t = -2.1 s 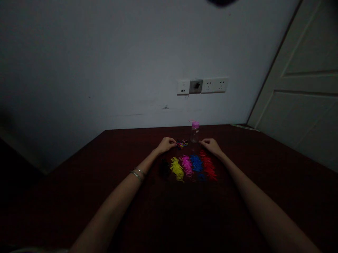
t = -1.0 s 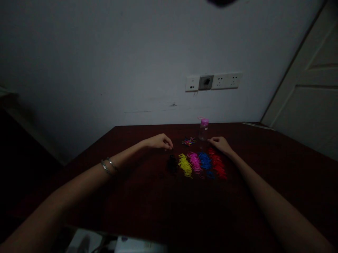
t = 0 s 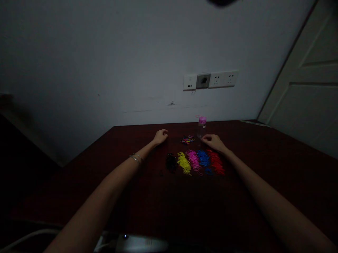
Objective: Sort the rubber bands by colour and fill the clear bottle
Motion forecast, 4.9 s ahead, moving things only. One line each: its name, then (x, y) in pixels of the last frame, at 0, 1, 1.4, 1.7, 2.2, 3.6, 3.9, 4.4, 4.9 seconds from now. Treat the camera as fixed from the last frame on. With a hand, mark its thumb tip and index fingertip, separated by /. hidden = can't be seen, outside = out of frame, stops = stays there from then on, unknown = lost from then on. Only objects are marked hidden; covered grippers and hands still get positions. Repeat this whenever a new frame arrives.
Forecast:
black rubber band: hidden hidden hidden hidden (193, 140) (188, 135) (185, 138) (173, 153) hidden
right hand: (203, 140)/(202, 141) (192, 143)/(189, 141) (193, 143)/(189, 142) (194, 142)/(190, 141) (195, 141)/(192, 141) (189, 134)/(190, 131) (186, 137)/(187, 133) (177, 154)/(172, 149) (208, 131)/(208, 137)

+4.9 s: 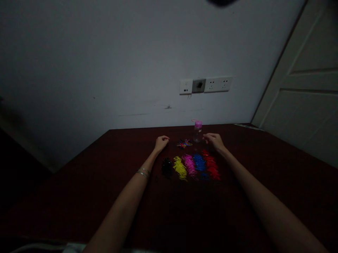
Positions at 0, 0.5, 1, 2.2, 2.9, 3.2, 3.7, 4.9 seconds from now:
pink rubber band: hidden (179, 145) (178, 146) (191, 158) hidden hidden hidden hidden
left hand: (167, 140)/(170, 139) (176, 146)/(177, 144) (176, 146)/(177, 145) (186, 158)/(190, 159) (166, 139)/(168, 138) stops
right hand: (204, 135)/(204, 140) (210, 137)/(209, 141) (210, 137)/(208, 141) (210, 138)/(208, 141) (208, 140)/(205, 144) (205, 142)/(203, 143) (193, 145)/(188, 141) (193, 144)/(188, 140)

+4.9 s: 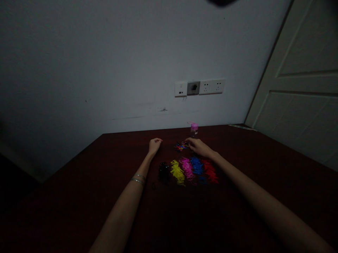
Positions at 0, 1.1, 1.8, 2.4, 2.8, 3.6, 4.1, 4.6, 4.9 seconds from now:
yellow rubber band: (186, 145) (175, 161) hidden hidden hidden hidden hidden hidden hidden
black rubber band: hidden hidden hidden (175, 147) (175, 147) (167, 150) (162, 164) hidden hidden
left hand: (160, 142)/(163, 141) (161, 142)/(163, 142) (171, 147)/(172, 145) (174, 149)/(175, 148) (173, 148)/(174, 149) (165, 149)/(167, 150) (158, 162)/(162, 164) (161, 146)/(163, 145) (158, 143)/(159, 140)
right hand: (190, 146)/(184, 142) (179, 161)/(175, 160) (203, 145)/(202, 146) (204, 146)/(203, 147) stops

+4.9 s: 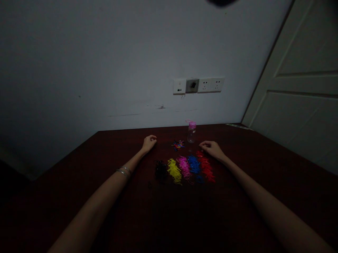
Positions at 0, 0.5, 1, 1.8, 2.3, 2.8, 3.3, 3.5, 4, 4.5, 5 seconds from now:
red rubber band: hidden hidden (181, 148) (198, 151) (202, 151) hidden hidden hidden hidden hidden hidden
left hand: (155, 141)/(157, 139) (155, 141)/(156, 139) (155, 142)/(157, 140) (155, 142)/(157, 141) (155, 142)/(157, 141) (155, 142)/(157, 141) (155, 142)/(157, 141) (156, 143)/(157, 141) (164, 142)/(166, 141) (172, 147)/(172, 146) (172, 146)/(171, 146)
right hand: (202, 146)/(200, 147) (187, 149)/(186, 149) (182, 149)/(182, 150) (201, 149)/(199, 151) (204, 150)/(203, 150) (198, 151)/(191, 152) (203, 150)/(198, 153) (202, 148)/(198, 149) stops

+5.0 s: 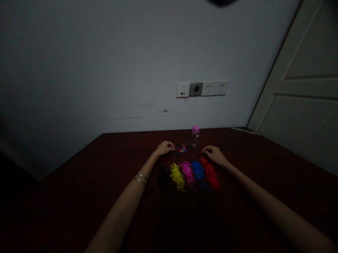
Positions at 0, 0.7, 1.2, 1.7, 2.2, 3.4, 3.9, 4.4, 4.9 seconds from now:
yellow rubber band: (177, 150) (172, 148) (175, 152) (174, 164) hidden hidden hidden hidden hidden
blue rubber band: hidden hidden hidden hidden hidden hidden hidden (176, 150) (183, 148)
left hand: (175, 150)/(174, 149) (169, 146)/(170, 148) (171, 151)/(172, 152) (173, 163)/(174, 163) (169, 144)/(169, 146) (164, 143)/(164, 144) stops
right hand: (206, 152)/(202, 153) (206, 152)/(203, 153) (207, 152)/(203, 154) (207, 153)/(203, 154) (205, 152)/(201, 152) (180, 155)/(175, 152) (181, 154)/(174, 152) (181, 154)/(175, 151) (190, 152)/(184, 149)

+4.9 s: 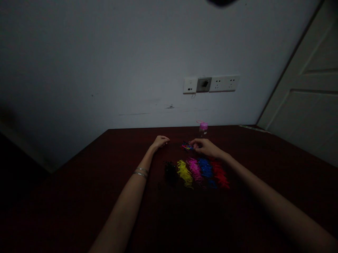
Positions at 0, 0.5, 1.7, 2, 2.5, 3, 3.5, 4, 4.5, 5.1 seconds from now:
blue rubber band: (189, 145) (200, 154) hidden hidden hidden hidden hidden hidden hidden hidden
red rubber band: hidden hidden (181, 147) (180, 145) (199, 148) (213, 157) hidden hidden hidden hidden
left hand: (169, 140)/(169, 141) (173, 143)/(173, 144) (178, 148)/(179, 149) (177, 144)/(178, 145) (197, 146)/(197, 148) (212, 156)/(211, 157) (193, 139)/(195, 140) (164, 136)/(165, 135) (165, 138)/(167, 137) (166, 138)/(169, 138)
right hand: (196, 149)/(190, 146) (205, 154)/(200, 154) (212, 147)/(211, 147) (212, 146)/(211, 146) (212, 145)/(210, 146) (212, 145)/(210, 146) (212, 145)/(210, 147) (211, 146)/(210, 148) (198, 151)/(196, 151) (189, 151)/(188, 153)

